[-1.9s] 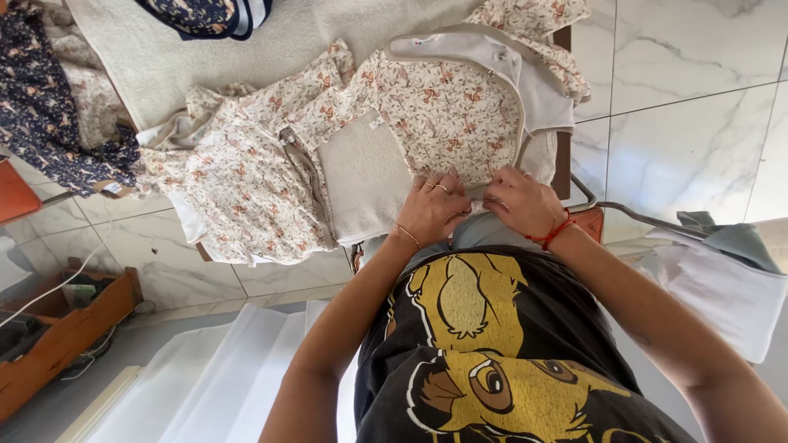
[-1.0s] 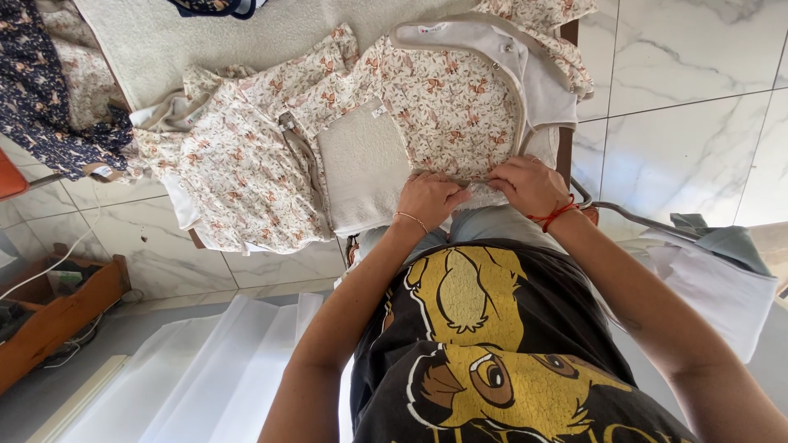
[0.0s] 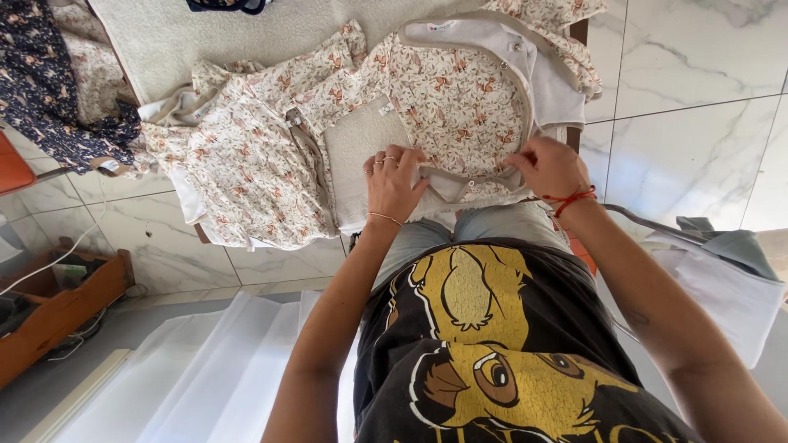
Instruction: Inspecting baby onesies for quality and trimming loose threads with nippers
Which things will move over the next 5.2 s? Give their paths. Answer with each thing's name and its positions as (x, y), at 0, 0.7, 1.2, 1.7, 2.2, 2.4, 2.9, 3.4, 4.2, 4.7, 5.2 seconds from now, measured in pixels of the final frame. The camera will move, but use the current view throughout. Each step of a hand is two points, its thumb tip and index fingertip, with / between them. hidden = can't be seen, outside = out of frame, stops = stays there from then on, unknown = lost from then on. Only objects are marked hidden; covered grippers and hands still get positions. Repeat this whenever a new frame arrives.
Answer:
left hand: (427, 182)/(421, 158) (424, 169)/(429, 164) (440, 133)/(436, 132) (461, 155)/(469, 120) (486, 200)/(476, 179) (486, 206)/(472, 184) (481, 204)/(467, 189) (474, 193)/(463, 187) (473, 191)/(458, 184) (420, 177)/(422, 171) (439, 187)/(449, 180)
right hand: (506, 158)/(521, 160) (520, 154)/(529, 147) (505, 149)/(508, 144) (499, 166)/(509, 162) (501, 202)/(499, 192) (511, 202)/(499, 186) (487, 189)/(488, 177) (493, 186)/(493, 180) (494, 186)/(500, 178) (486, 193)/(497, 180) (494, 190)/(498, 183)

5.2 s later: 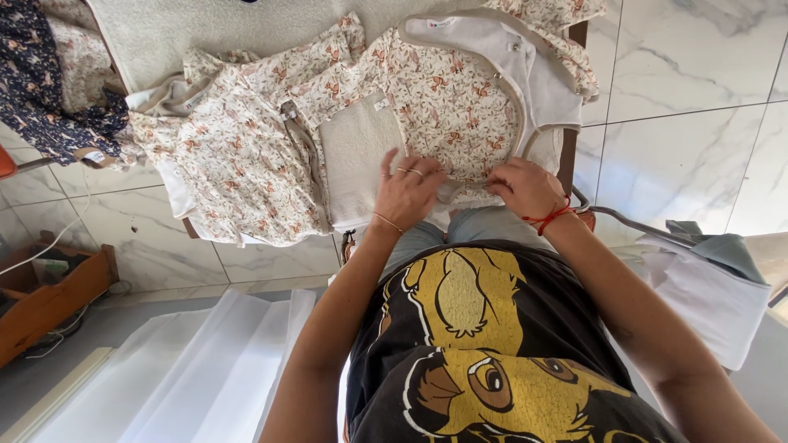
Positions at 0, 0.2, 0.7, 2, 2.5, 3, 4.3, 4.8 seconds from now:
left hand: (433, 184)/(443, 177) (466, 191)/(460, 182) (470, 189)/(462, 180) (457, 193)/(439, 197) (415, 172)/(411, 171) (427, 173)/(427, 167) (467, 195)/(455, 185) (463, 199)/(457, 195)
right hand: (487, 188)/(492, 181) (489, 184)/(491, 186) (491, 182)/(494, 179) (497, 184)/(508, 185) (496, 167)/(508, 175) (500, 173)/(511, 178) (486, 187)/(488, 172) (472, 181)/(467, 177)

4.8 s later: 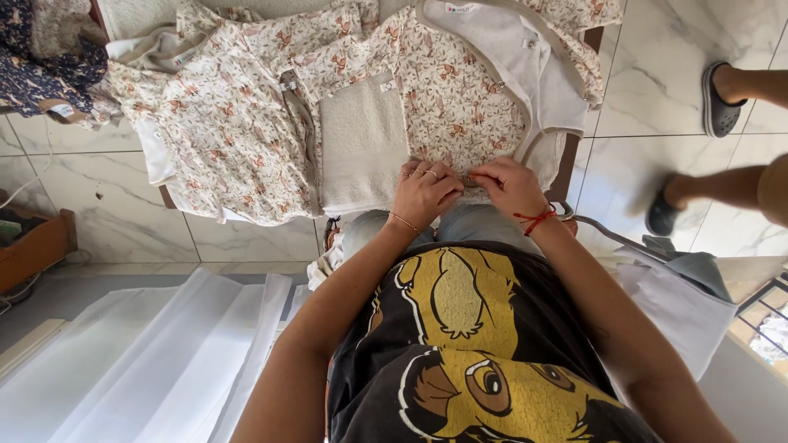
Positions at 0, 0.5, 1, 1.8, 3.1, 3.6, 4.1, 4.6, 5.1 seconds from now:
cream floral baby onesie: (470, 89) (470, 87) (469, 91) (468, 90) (475, 93) (472, 90) (476, 88) (470, 80) (441, 39)
orange thread nippers: hidden (475, 184) (499, 171) (498, 181) hidden hidden hidden hidden hidden
left hand: (464, 193)/(458, 189) (461, 192)/(456, 188) (464, 193)/(453, 188) (469, 182)/(468, 181) (481, 181)/(470, 173) (408, 138)/(404, 130) (410, 137)/(402, 125) (409, 133)/(400, 118) (399, 31)/(400, 41)
right hand: (474, 175)/(470, 171) (469, 186)/(469, 182) (485, 175)/(486, 170) (487, 185)/(488, 178) (611, 128)/(603, 120) (609, 85)/(613, 90) (607, 69)/(614, 70) (536, 60)/(534, 53) outside

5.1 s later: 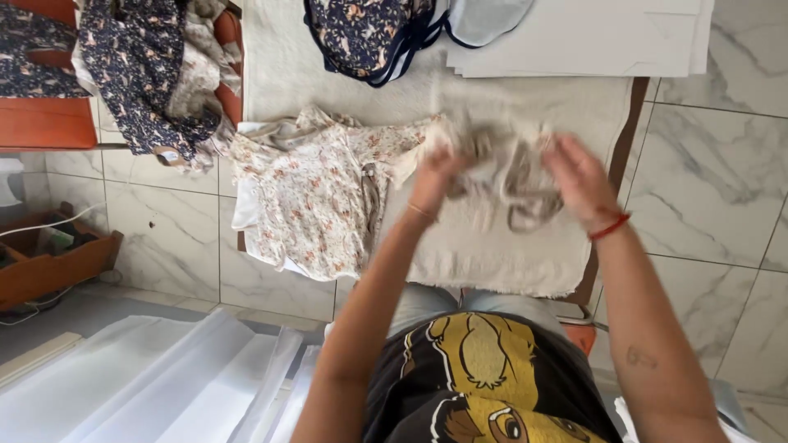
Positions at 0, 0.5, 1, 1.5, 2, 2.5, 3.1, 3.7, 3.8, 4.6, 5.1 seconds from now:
cream floral baby onesie: (502, 166) (355, 58) stops
cream floral baby onesie: (318, 191) (318, 191) (310, 194) (328, 283) (460, 303) (494, 196) (478, 196) (498, 195) (499, 189) (493, 184) (493, 181)
left hand: (473, 157)/(470, 161) (284, 122)/(299, 122) (350, 169)/(339, 164) (249, 253)/(264, 238) (378, 271)/(407, 246) (449, 202)/(443, 192) (336, 161)/(327, 155) (480, 180)/(480, 171) (522, 206)/(518, 179) (465, 122)/(477, 113) (469, 106)/(480, 102)
right hand: (534, 147)/(533, 139) (436, 90)/(411, 82) (414, 190)/(394, 190) (408, 230)/(424, 139) (611, 326)/(615, 336) (557, 206)/(561, 215) (614, 199)/(618, 206) (652, 192)/(650, 202) (649, 191)/(649, 201) (532, 153)/(537, 155) (543, 158)/(544, 164)

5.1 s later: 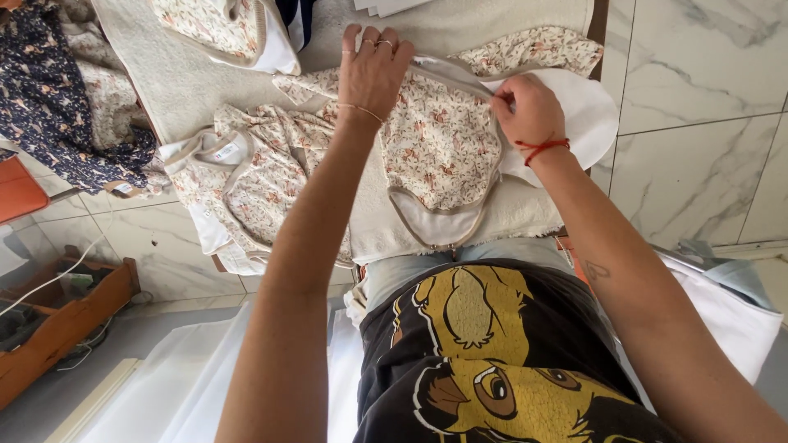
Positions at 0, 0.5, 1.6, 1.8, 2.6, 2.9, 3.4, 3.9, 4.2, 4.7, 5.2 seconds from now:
cream floral baby onesie: (446, 138) (447, 130) (447, 136) (448, 137) (441, 137) (439, 139) (443, 147) (438, 146) (439, 151) (444, 160) (441, 146)
left hand: (392, 59)/(403, 51) (490, 198)/(479, 170) (480, 209)/(487, 181) (479, 210)/(484, 184) (399, 202)/(404, 199) (393, 200)/(401, 195) (440, 231)/(468, 222) (398, 216)/(412, 208) (394, 211)/(395, 213) (405, 224)/(404, 223) (434, 237)/(422, 228)
right hand: (495, 96)/(498, 102) (489, 179)/(499, 173) (479, 116)/(496, 117) (494, 107)/(494, 116) (489, 103)/(497, 103) (489, 104)/(498, 105) (495, 109)/(503, 112) (490, 97)/(507, 102) (455, 218)/(462, 205) (459, 240)/(463, 230) (449, 236)/(451, 223)

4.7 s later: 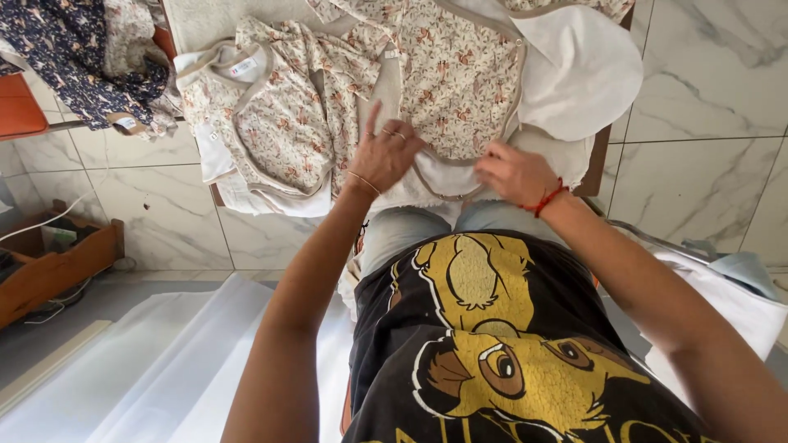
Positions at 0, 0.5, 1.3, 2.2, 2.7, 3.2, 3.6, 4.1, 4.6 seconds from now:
cream floral baby onesie: (468, 81) (464, 75) (457, 71) (450, 73) (452, 71) (455, 70) (450, 72) (454, 72) (458, 61)
orange thread nippers: hidden hidden hidden (448, 158) (449, 165) (470, 157) (469, 159) (474, 165) (551, 121)
left hand: (422, 142)/(420, 144) (446, 172)/(435, 162) (403, 134)/(406, 137) (430, 169)/(426, 166) (431, 164)/(428, 167) (440, 159)/(428, 159) (444, 164)/(443, 171) (444, 163)/(444, 172) (452, 152)/(449, 144)
right hand: (472, 178)/(476, 169) (461, 177)/(464, 163) (458, 164)/(461, 160) (443, 161)/(444, 156) (441, 167)/(442, 164) (461, 162)/(462, 156) (462, 163)/(462, 158) (462, 169)/(466, 165) (558, 112)/(548, 115)

